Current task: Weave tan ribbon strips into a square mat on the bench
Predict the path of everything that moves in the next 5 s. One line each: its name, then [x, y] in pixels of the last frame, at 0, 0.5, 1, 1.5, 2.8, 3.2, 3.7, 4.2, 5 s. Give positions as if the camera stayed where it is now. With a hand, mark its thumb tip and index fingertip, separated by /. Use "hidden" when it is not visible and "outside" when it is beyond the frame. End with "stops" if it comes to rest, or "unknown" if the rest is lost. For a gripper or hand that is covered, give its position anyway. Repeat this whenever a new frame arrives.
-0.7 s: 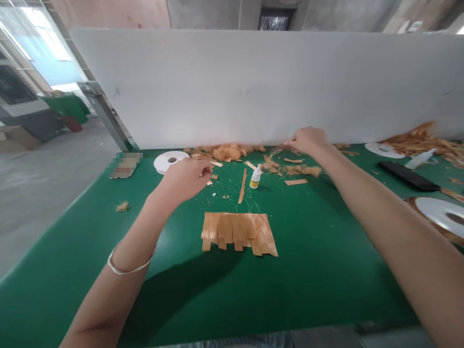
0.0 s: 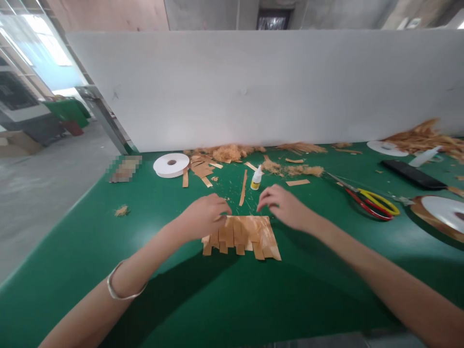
left hand: [225, 215]/[230, 217] [250, 247]/[254, 230] [249, 245]/[252, 232] [253, 231]/[254, 213] [258, 227]/[252, 207] [258, 227]/[252, 209] [258, 228]/[254, 212] stops
right hand: [273, 200]/[260, 209] [264, 220]/[265, 233] [255, 239]/[256, 233] [256, 223]/[257, 228] [264, 222]/[265, 228] [265, 222]/[265, 226] [263, 224]/[266, 229] stops

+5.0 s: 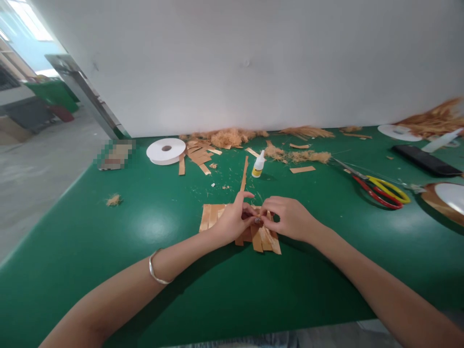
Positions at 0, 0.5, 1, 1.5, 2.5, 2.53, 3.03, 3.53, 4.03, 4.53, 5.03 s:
right hand: [265, 216]/[266, 220] [265, 216]/[265, 220] [268, 212]/[269, 216] [274, 196]/[277, 200] [304, 172]/[266, 193] [308, 171]/[266, 195] [264, 212]/[266, 203] [298, 174]/[266, 190] [276, 215]/[276, 165] [280, 189]/[282, 161] [330, 167]/[277, 165]

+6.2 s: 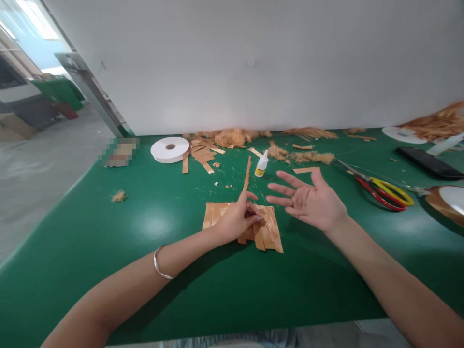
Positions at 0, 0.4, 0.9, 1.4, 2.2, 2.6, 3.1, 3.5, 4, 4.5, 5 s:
thin pale ribbon thread: hidden [284, 207] [283, 203] [282, 203] [280, 202] hidden hidden hidden hidden [281, 199] [280, 198]
right hand: [312, 167]/[271, 172] [273, 210]/[276, 168] [313, 174]/[286, 159] [274, 211]/[268, 188] [292, 202]/[280, 186] [280, 194]/[289, 203] [325, 164]/[275, 179] [276, 198]/[282, 162] [320, 161]/[290, 162] [290, 192]/[296, 180] [291, 181]/[289, 186]

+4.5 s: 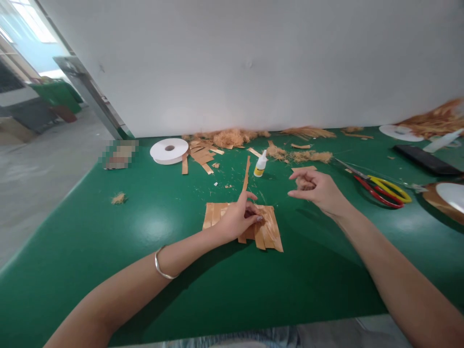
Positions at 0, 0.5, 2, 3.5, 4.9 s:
right hand: [289, 191]/[294, 179] [290, 180]/[288, 185] [304, 171]/[310, 146] [284, 194]/[281, 172] [284, 190]/[287, 182]

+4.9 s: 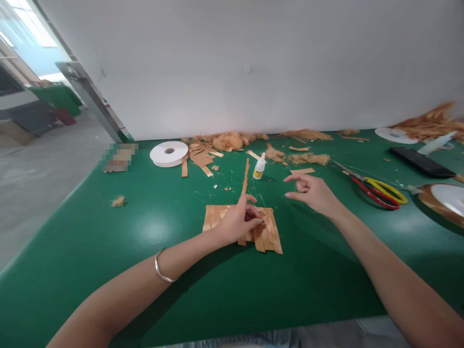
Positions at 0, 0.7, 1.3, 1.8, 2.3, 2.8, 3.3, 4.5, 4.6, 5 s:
right hand: [284, 192]/[286, 184] [308, 166]/[291, 166] [284, 197]/[283, 181] [284, 187]/[282, 187] [302, 169]/[286, 172] [278, 202]/[278, 193] [289, 177]/[280, 177] [285, 182]/[279, 184] [288, 178]/[277, 180] [296, 178]/[286, 179]

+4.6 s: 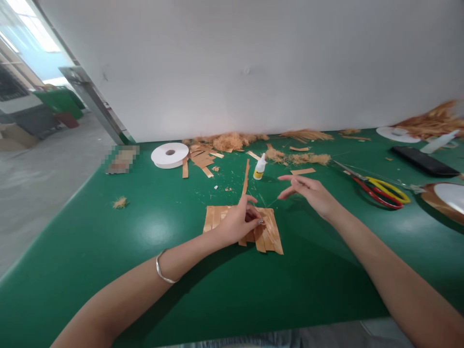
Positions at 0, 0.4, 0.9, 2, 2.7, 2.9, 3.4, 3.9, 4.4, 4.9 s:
right hand: [289, 179]/[278, 180] [297, 178]/[287, 179] [281, 194]/[283, 190] [278, 199]/[281, 190] [299, 176]/[291, 177] [285, 197]/[285, 184] [283, 186]/[280, 185] [292, 187]/[287, 180] [279, 190]/[280, 188] [280, 185]/[272, 181]

